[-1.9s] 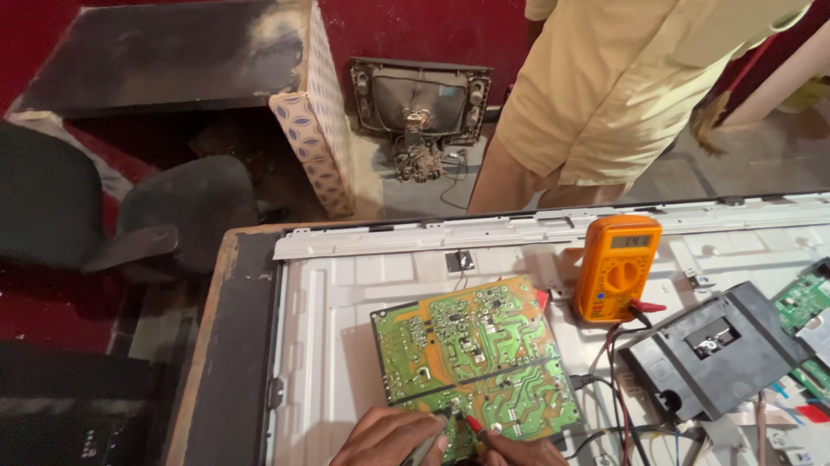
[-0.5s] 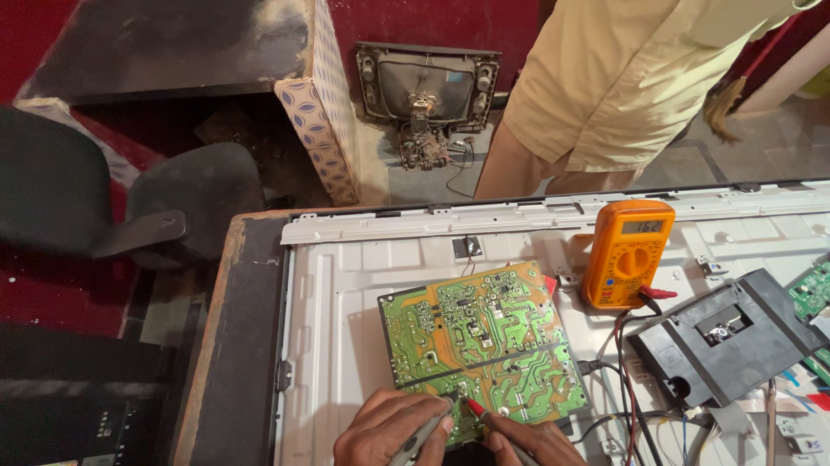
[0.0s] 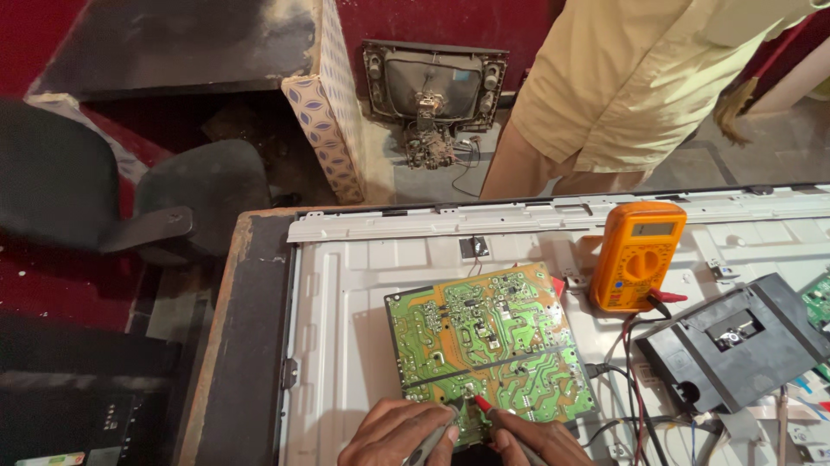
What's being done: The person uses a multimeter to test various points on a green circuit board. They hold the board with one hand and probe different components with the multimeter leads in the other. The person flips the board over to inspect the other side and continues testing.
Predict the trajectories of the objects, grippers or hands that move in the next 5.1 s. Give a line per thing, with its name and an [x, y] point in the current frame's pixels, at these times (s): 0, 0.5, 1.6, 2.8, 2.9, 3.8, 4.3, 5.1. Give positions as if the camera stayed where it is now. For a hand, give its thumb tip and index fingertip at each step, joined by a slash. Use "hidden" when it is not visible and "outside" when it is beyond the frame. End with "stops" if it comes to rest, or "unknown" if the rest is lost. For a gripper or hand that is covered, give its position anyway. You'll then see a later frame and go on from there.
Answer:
grey multimeter probe with black tip: [432, 440] [416, 435] [380, 434] [394, 426] [394, 427] [384, 425] [382, 431] [348, 427]
grey multimeter probe with red tip: [511, 434] [519, 431] [517, 428] [498, 418] [497, 417] [485, 411] [480, 421] [490, 419]
left hand: [448, 430]/[445, 408] [432, 432]/[423, 411] [400, 431]/[385, 405] [414, 418]/[405, 397] [413, 416]/[405, 397] [404, 411]/[398, 389] [403, 410]/[399, 392] [361, 419]/[361, 397]
right hand: [505, 434]/[490, 413] [510, 429]/[502, 403] [507, 427]/[493, 398] [488, 414]/[479, 390] [488, 413]/[474, 382] [472, 403]/[465, 379] [472, 416]/[462, 391] [480, 413]/[479, 392]

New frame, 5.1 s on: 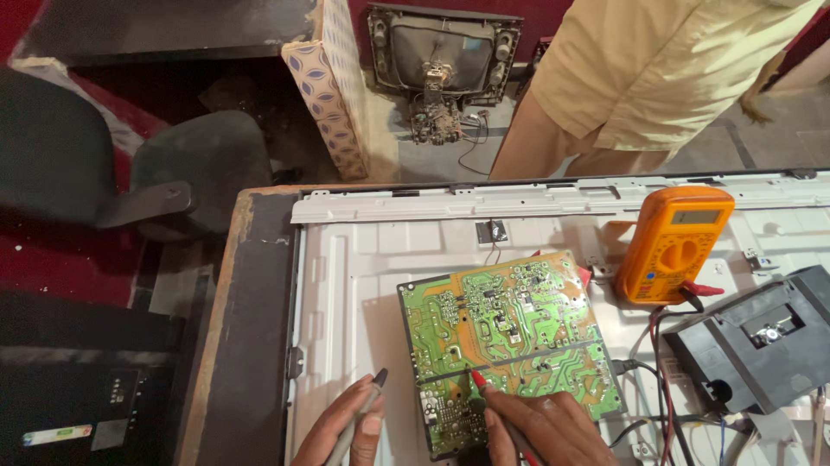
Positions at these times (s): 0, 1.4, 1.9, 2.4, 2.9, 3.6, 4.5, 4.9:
grey multimeter probe with black tip: [354, 423] [347, 420] [457, 382] [462, 374] [477, 378] [483, 380] [457, 354] [464, 356]
grey multimeter probe with red tip: [507, 422] [534, 429] [548, 406] [550, 404] [553, 400] [554, 398] [556, 397] [560, 395]
left hand: [367, 416]/[367, 392] [358, 418]/[350, 406] [481, 362]/[480, 342] [490, 355]/[486, 339] [501, 359]/[496, 338] [505, 355]/[501, 337] [486, 339]/[486, 325] [493, 340]/[491, 325]
right hand: [496, 415]/[495, 393] [532, 436]/[522, 410] [551, 419]/[526, 363] [552, 408]/[526, 365] [551, 397]/[529, 361] [545, 396]/[539, 365] [544, 392]/[541, 362] [545, 388]/[541, 359]

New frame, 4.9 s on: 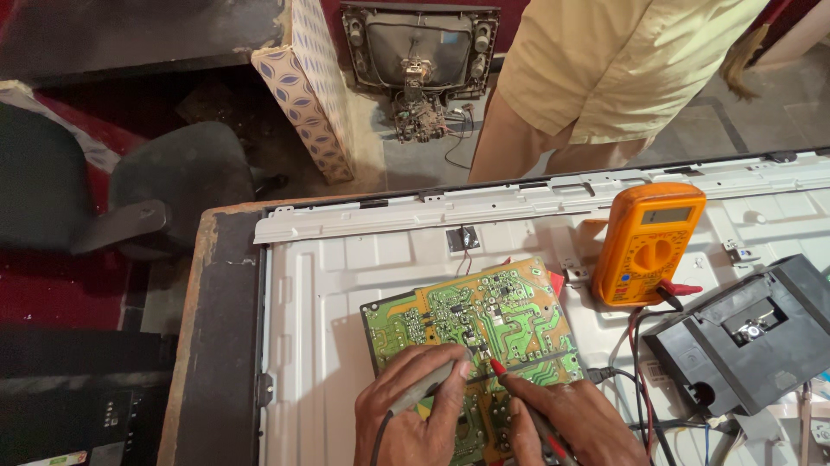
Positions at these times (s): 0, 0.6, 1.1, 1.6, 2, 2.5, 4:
grey multimeter probe with black tip: [429, 382] [436, 403] [445, 407] [445, 407] [448, 405] [446, 409] [426, 385]
grey multimeter probe with red tip: [534, 414] [553, 405] [548, 401] [548, 399] [540, 402] [530, 402] [512, 400]
left hand: [458, 363]/[457, 347] [465, 382]/[464, 366] [470, 385]/[467, 369] [469, 385]/[464, 370] [469, 386]/[464, 370] [468, 390]/[462, 372] [447, 365]/[444, 348]
right hand: [520, 407]/[514, 377] [535, 390]/[525, 364] [524, 386]/[519, 358] [522, 379]/[522, 356] [530, 389]/[523, 364] [521, 400]/[506, 373] [504, 396]/[489, 365]

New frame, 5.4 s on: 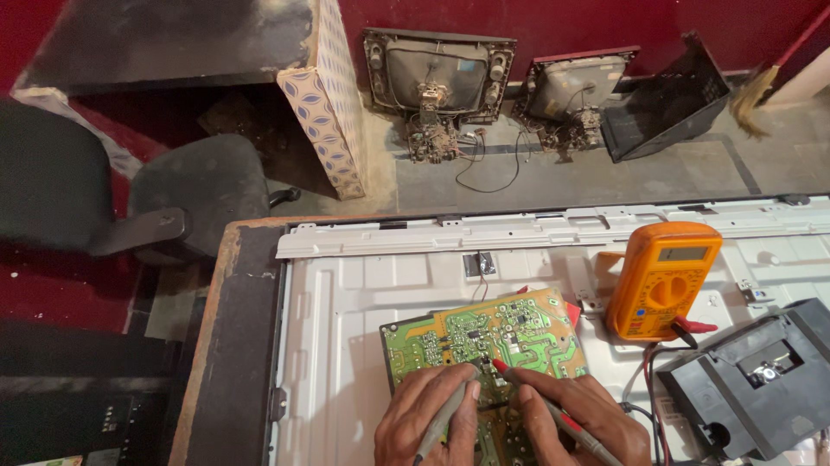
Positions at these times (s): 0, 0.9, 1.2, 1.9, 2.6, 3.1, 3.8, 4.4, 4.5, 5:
grey multimeter probe with black tip: [446, 410] [447, 410] [447, 411] [447, 412] [442, 429] [435, 455] outside outside outside outside
grey multimeter probe with red tip: [550, 409] [548, 410] [540, 410] [554, 405] [511, 433] [555, 459] outside outside outside outside
left hand: [469, 390]/[465, 370] [468, 391]/[464, 370] [469, 390]/[464, 370] [470, 389]/[464, 369] [455, 432]/[444, 409] outside/[427, 449] outside outside outside outside
right hand: [526, 388]/[524, 360] [523, 390]/[517, 360] [521, 397]/[516, 367] [534, 392]/[530, 357] [534, 446]/[509, 415] outside/[538, 427] outside outside outside outside

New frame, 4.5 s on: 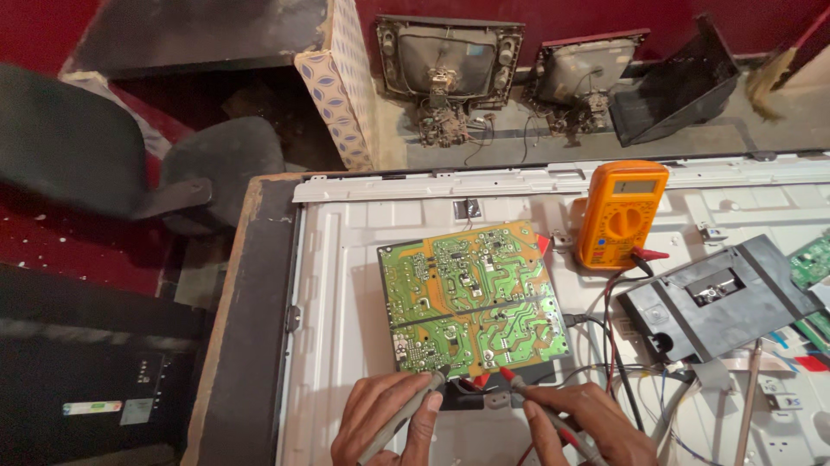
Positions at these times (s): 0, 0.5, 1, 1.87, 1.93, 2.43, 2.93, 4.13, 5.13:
grey multimeter probe with black tip: [407, 410] [412, 420] [373, 432] hidden hidden hidden [449, 442] [424, 450] [327, 392]
grey multimeter probe with red tip: [547, 412] [548, 420] [523, 432] hidden hidden hidden [532, 465] [487, 454] [478, 414]
left hand: [433, 395]/[425, 376] [439, 401]/[433, 383] [394, 415]/[387, 392] unknown
right hand: [535, 402]/[533, 387] [536, 409]/[531, 395] [519, 422]/[511, 405] unknown

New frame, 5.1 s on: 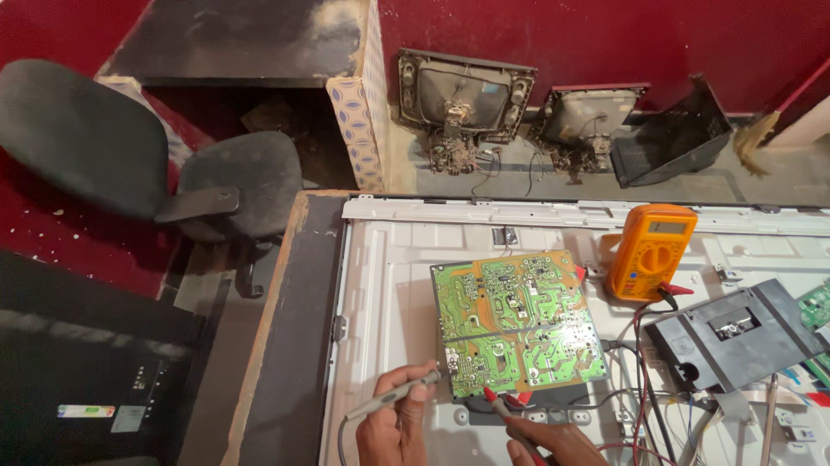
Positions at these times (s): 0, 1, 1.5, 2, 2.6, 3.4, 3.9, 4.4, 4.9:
grey multimeter probe with black tip: [397, 392] [409, 375] [413, 374] [411, 370] [410, 368] [409, 373] stops
grey multimeter probe with red tip: [516, 427] [503, 427] [499, 428] [494, 429] [490, 425] [526, 417] stops
left hand: [416, 381]/[423, 374] [423, 369]/[428, 367] stops
right hand: [515, 442]/[511, 422] [497, 432]/[490, 411] [499, 437]/[478, 408] [487, 432]/[481, 408] [485, 431]/[480, 408] [519, 420]/[514, 403] [529, 418]/[522, 387] [530, 414]/[525, 389] [527, 419]/[525, 397]

